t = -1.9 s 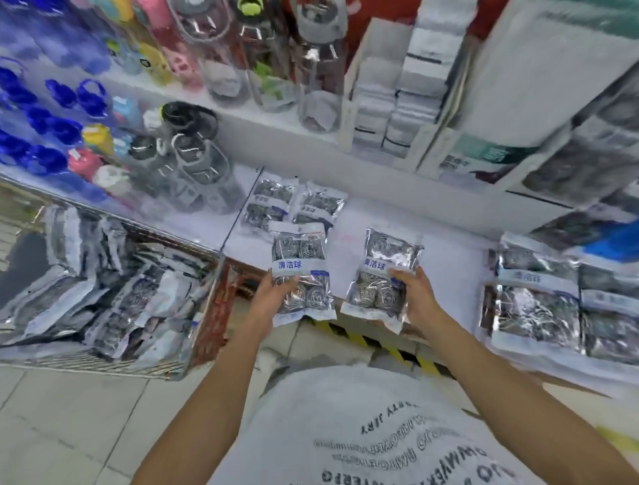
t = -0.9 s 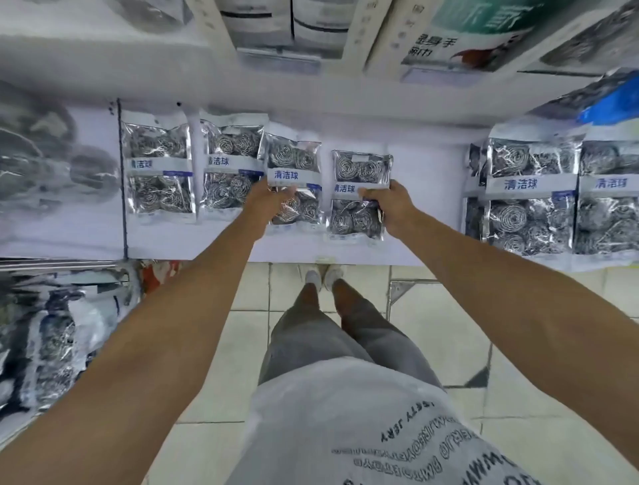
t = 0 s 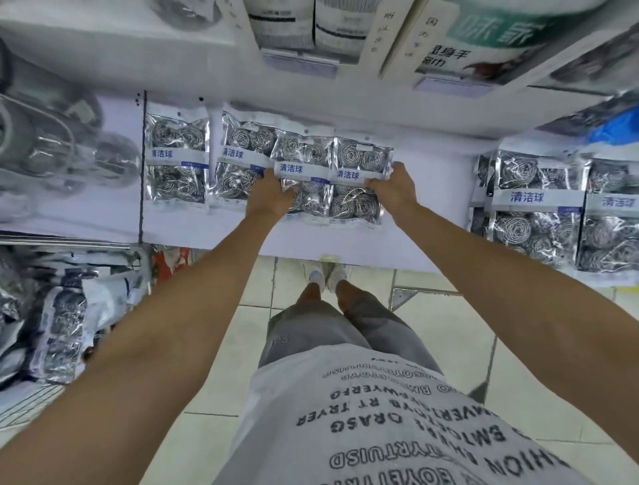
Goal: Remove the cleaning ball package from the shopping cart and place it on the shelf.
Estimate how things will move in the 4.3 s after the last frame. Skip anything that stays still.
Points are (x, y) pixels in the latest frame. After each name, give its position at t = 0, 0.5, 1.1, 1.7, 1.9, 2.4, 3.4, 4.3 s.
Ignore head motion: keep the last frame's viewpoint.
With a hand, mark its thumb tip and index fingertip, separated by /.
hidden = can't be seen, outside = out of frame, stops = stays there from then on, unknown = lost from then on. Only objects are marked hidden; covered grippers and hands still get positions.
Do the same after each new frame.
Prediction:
small steel scourer pack: hidden hidden (55, 358) (55, 358) (55, 358) (53, 359) (37, 385) (125, 383)
small steel scourer pack: hidden hidden (67, 311) (67, 311) (67, 311) (66, 314) (44, 329) (238, 320)
left hand: (298, 186)/(277, 175) (222, 259)/(203, 254) (117, 425)/(115, 421) (40, 411)/(57, 409) (28, 398)/(40, 400) (52, 368)/(57, 373) (47, 395)/(41, 388) (140, 403)/(136, 393)
right hand: (366, 180)/(386, 170) (301, 228)/(297, 203) (145, 357)/(140, 339) (30, 350)/(45, 324) (11, 336)/(22, 315) (46, 315)/(62, 289) (38, 345)/(46, 325) (238, 323)/(240, 313)

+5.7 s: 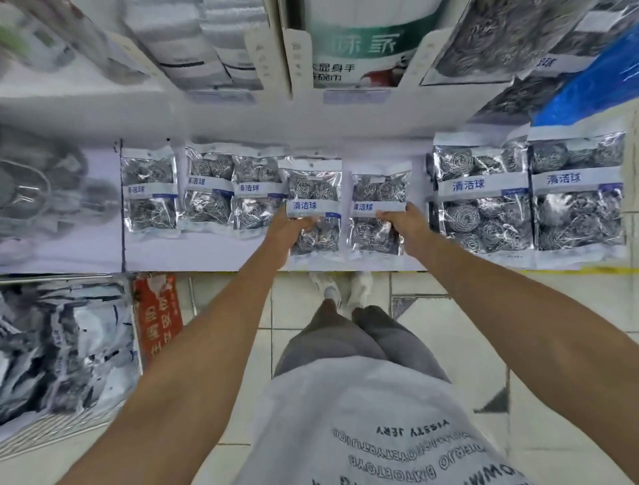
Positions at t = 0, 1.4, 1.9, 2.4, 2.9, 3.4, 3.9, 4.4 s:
small steel scourer pack: (313, 207) (316, 187) stops
small steel scourer pack: (378, 210) (365, 188) stops
small steel scourer pack: hidden hidden hidden (65, 370) (65, 370) (52, 374) (68, 366) (44, 395)
small steel scourer pack: hidden hidden hidden (62, 335) (62, 335) (53, 341) (62, 338) (34, 352)
left hand: (320, 222)/(307, 212) (257, 240)/(245, 228) (172, 401)/(165, 394) (97, 484)/(94, 474) (35, 437)/(39, 433) (50, 382)/(55, 389) (57, 363)/(70, 383) (48, 394)/(54, 392)
right hand: (372, 208)/(402, 203) (338, 215)/(338, 193) (222, 318)/(217, 290) (98, 415)/(97, 398) (12, 371)/(25, 351) (40, 338)/(51, 321) (44, 347)/(70, 317) (5, 366)/(39, 327)

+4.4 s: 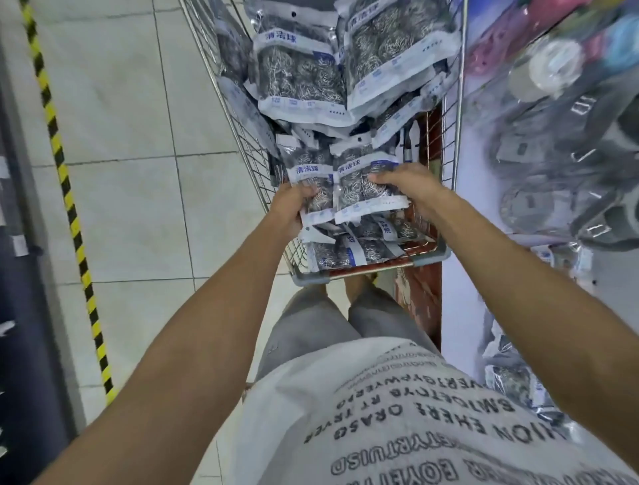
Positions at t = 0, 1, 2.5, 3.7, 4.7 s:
small steel scourer pack: (310, 180) (402, 331) (547, 279) stops
small steel scourer pack: (367, 178) (465, 395) (551, 347) (550, 341) (550, 341)
left hand: (320, 199)/(313, 189) (392, 357)/(401, 345) (539, 282)/(547, 259) (520, 301)/(526, 270) (301, 253)/(287, 231)
right hand: (368, 172)/(389, 169) (463, 426)/(479, 388) (555, 349)/(543, 359) (570, 374)/(571, 358) (398, 254)/(407, 243)

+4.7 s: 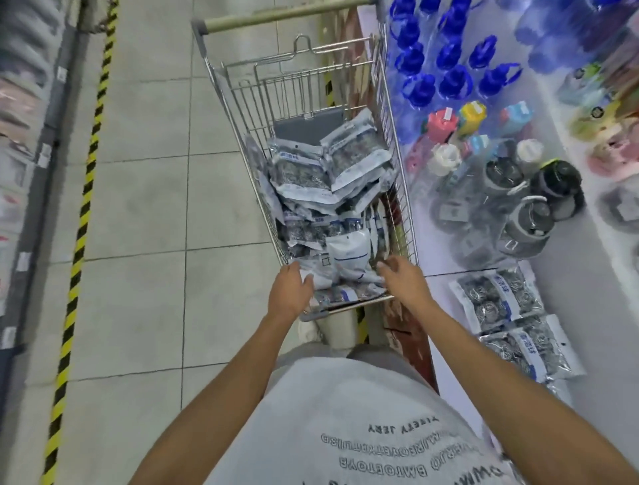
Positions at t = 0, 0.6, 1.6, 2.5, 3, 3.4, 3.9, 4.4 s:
small steel scourer pack: (297, 228) (295, 215) (299, 220) (321, 248) (404, 321) (482, 457) outside (601, 480)
small steel scourer pack: (380, 230) (380, 230) (377, 226) (405, 249) (463, 357) outside outside outside
left hand: (308, 274)/(296, 262) (307, 230)/(294, 232) (311, 229)/(297, 237) (317, 279)/(316, 256) (396, 325)/(388, 299) (460, 442)/(452, 403) outside (556, 466)/(544, 434)
right hand: (379, 264)/(385, 262) (374, 226)/(383, 226) (381, 229)/(384, 224) (419, 270)/(418, 255) (477, 367)/(473, 364) outside outside outside

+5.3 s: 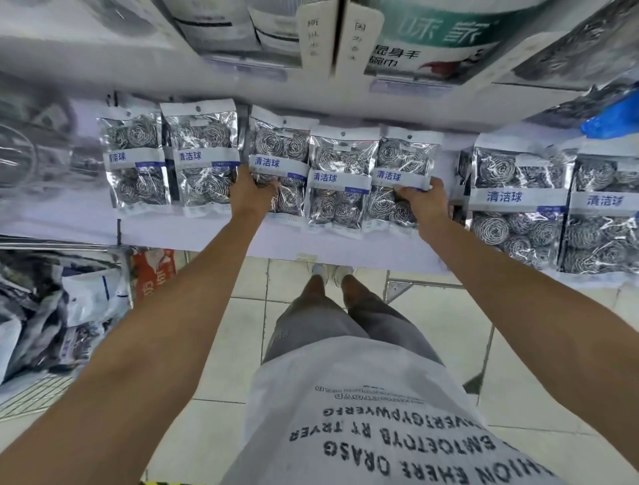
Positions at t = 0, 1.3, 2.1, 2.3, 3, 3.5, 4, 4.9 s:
small steel scourer pack: (401, 177) (386, 174) stops
left hand: (277, 182)/(252, 164) (151, 407)/(134, 402) outside outside outside outside outside outside
right hand: (396, 189)/(417, 183) (189, 337)/(174, 302) outside outside outside outside outside outside

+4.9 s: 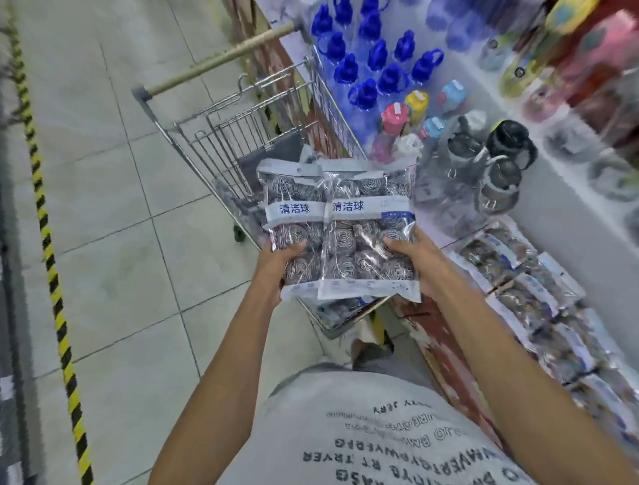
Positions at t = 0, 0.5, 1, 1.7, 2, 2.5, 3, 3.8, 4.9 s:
large steel scourer pack: (298, 228) (402, 278) (583, 480) outside outside outside outside outside outside
large steel scourer pack: (369, 230) (512, 361) outside outside outside outside outside outside hidden
left hand: (311, 242)/(288, 233) (403, 313)/(380, 288) outside outside outside outside outside outside outside
right hand: (379, 236)/(390, 222) (538, 398)/(548, 380) outside outside outside outside outside outside outside

